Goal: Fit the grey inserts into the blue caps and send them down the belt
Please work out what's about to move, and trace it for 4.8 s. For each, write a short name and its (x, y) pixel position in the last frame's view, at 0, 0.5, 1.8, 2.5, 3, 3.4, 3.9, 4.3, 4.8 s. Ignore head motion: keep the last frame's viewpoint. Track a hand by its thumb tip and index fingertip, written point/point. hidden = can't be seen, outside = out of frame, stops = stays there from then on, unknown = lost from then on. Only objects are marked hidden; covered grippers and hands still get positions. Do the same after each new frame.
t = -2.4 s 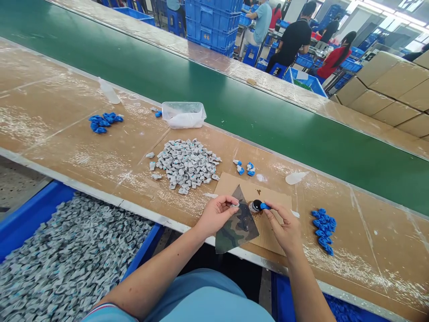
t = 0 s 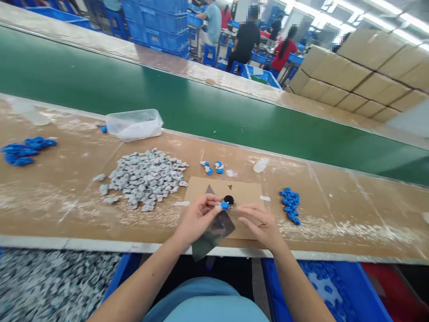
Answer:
blue cap: (225, 206) (208, 166) stops
grey insert: (219, 206) (204, 167) stops
blue cap: hidden (294, 219) (236, 201) (236, 200) (226, 214) (227, 217) (234, 220) (232, 227) (232, 229)
grey insert: hidden hidden (210, 213) (214, 211) (221, 216) (222, 218) (228, 221) (227, 228) (226, 229)
left hand: (224, 208)/(219, 201) (203, 173)/(205, 167) (213, 209)/(211, 209) (218, 213)/(215, 210) (226, 218)/(223, 209) (229, 219)/(224, 214) (233, 225)/(229, 211) (230, 229)/(232, 219) (229, 229)/(233, 220)
right hand: (245, 217)/(240, 211) (290, 218)/(286, 215) (239, 203)/(234, 199) (238, 202)/(236, 198) (230, 217)/(225, 212) (231, 220)/(226, 218) (236, 224)/(231, 220) (236, 228)/(229, 226) (238, 233)/(231, 231)

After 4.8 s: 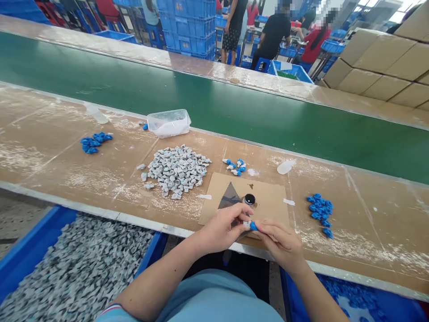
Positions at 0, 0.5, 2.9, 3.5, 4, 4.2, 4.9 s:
blue cap: (253, 226) (256, 236) hidden hidden hidden hidden hidden
grey insert: (247, 225) (249, 236) hidden hidden hidden hidden hidden
blue cap: hidden hidden (324, 231) (262, 203) (256, 200) (257, 200) (248, 211)
grey insert: hidden hidden (200, 175) (219, 199) (228, 209) (229, 211) (242, 213)
left hand: (249, 226)/(254, 217) (252, 238)/(258, 230) (203, 179)/(208, 176) (220, 197)/(223, 195) (233, 210)/(233, 205) (234, 211)/(234, 206) (248, 217)/(243, 208)
right hand: (258, 231)/(251, 227) (260, 240)/(257, 236) (319, 233)/(324, 226) (264, 206)/(260, 200) (258, 203)/(254, 198) (259, 203)/(255, 198) (251, 215)/(248, 208)

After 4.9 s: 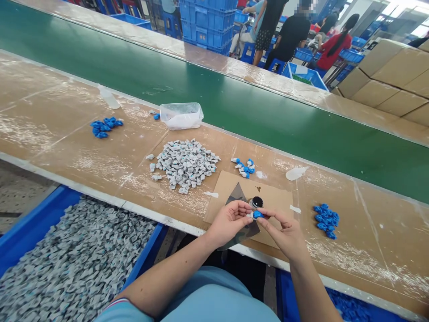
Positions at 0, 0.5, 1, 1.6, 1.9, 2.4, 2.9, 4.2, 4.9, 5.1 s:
blue cap: (257, 215) (257, 221) (240, 167) hidden hidden hidden hidden hidden hidden hidden
grey insert: (250, 216) (251, 222) (236, 170) hidden hidden hidden hidden hidden hidden hidden
blue cap: hidden hidden (323, 225) (322, 225) (288, 215) (265, 205) (265, 204) (258, 206) hidden hidden
grey insert: hidden hidden hidden hidden (216, 175) (239, 210) (242, 209) (252, 207) hidden hidden
left hand: (257, 220)/(252, 210) (259, 226)/(252, 216) (238, 175)/(238, 170) (207, 176)/(212, 176) (214, 179)/(221, 177) (240, 210)/(242, 208) (244, 212)/(244, 206) (256, 207)/(251, 199) (217, 174)/(224, 169) (210, 170)/(215, 172)
right hand: (260, 219)/(257, 212) (257, 226)/(254, 220) (323, 223)/(320, 225) (319, 225)/(317, 224) (288, 220)/(286, 211) (267, 208)/(263, 202) (267, 208)/(263, 202) (272, 220)/(268, 210) (321, 232)/(329, 237) (324, 234)/(327, 232)

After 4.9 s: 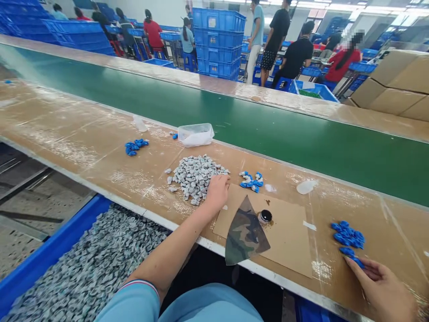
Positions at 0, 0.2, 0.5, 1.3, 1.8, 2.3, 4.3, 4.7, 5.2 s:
blue cap: (355, 260) (360, 265) (320, 242) (273, 218) (275, 215) (263, 228) hidden hidden hidden
grey insert: hidden hidden (226, 184) (245, 219) (251, 220) (257, 228) hidden hidden hidden
blue cap: hidden hidden hidden hidden hidden hidden (343, 252) (354, 254) (343, 255)
bunch of blue caps with grey inserts: (251, 181) (251, 181) (251, 181) (251, 181) (251, 181) (251, 181) (288, 154) (306, 146) (306, 155)
left hand: (227, 186)/(233, 182) (220, 183)/(225, 185) (226, 188)/(231, 184) (249, 222)/(250, 214) (256, 225)/(255, 218) (263, 232)/(260, 222) (289, 148)/(282, 140) (288, 148)/(283, 139) (238, 177)/(236, 171)
right hand: (344, 254)/(355, 262) (346, 256)/(350, 255) (313, 241)/(313, 235) (275, 221)/(270, 214) (276, 219)/(274, 213) (266, 232)/(262, 226) (339, 248)/(340, 248) (348, 250)/(346, 249) (337, 251)/(332, 242)

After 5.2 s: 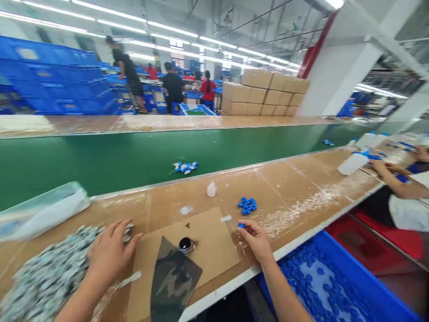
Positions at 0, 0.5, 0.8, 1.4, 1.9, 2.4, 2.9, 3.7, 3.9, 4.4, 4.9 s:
blue cap: (241, 226) (210, 239) (207, 238) (202, 236) (192, 241) (193, 238) (186, 254) (189, 260) (176, 248) (163, 209) (166, 214)
grey insert: hidden hidden hidden (152, 275) (158, 267) (166, 267) (177, 262) (182, 267) (170, 253) (158, 211) (160, 216)
pile of blue caps: (247, 206) (247, 206) (247, 206) (247, 206) (247, 206) (247, 206) (247, 206) (247, 206) (247, 206) (242, 216) (244, 227)
left hand: (134, 230)/(133, 221) (110, 272)/(121, 260) (96, 282)/(108, 265) (140, 275)/(150, 270) (157, 269)/(157, 264) (165, 269)/(168, 262) (177, 267)/(173, 259) (181, 269)/(180, 261) (169, 252)/(167, 246) (159, 216)/(157, 211) (102, 272)/(104, 263)
right hand: (236, 228)/(235, 222) (206, 246)/(208, 237) (201, 244)/(205, 237) (195, 244)/(195, 238) (186, 246)/(185, 242) (187, 244)/(186, 239) (183, 260)/(181, 254) (185, 270)/(179, 269) (211, 229)/(207, 225) (235, 216)/(232, 211) (227, 234)/(225, 229)

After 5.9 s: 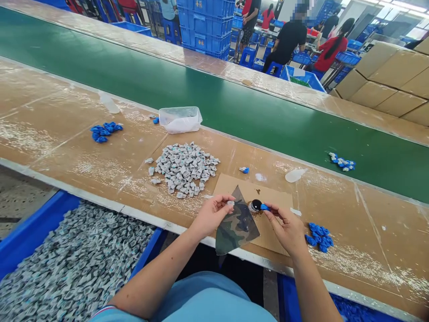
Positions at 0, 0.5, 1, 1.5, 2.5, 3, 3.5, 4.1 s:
blue cap: (264, 207) (263, 207) (258, 213) (257, 222) (245, 189) (238, 163) stops
grey insert: (231, 204) (239, 212) (250, 216) (251, 223) (240, 189) (235, 161) stops
blue cap: hidden hidden hidden hidden hidden (310, 241) (299, 228) (264, 209)
left hand: (236, 207)/(235, 202) (243, 215)/(244, 210) (257, 220)/(252, 211) (256, 226)/(254, 214) (243, 192)/(240, 186) (222, 171)/(228, 166) (205, 183)/(210, 184) (238, 206)/(233, 207)
right hand: (266, 211)/(262, 205) (266, 210)/(262, 205) (261, 218)/(257, 210) (259, 226)/(254, 221) (303, 228)/(295, 224) (302, 237)/(303, 237) (295, 229)/(291, 222) (267, 212)/(263, 206)

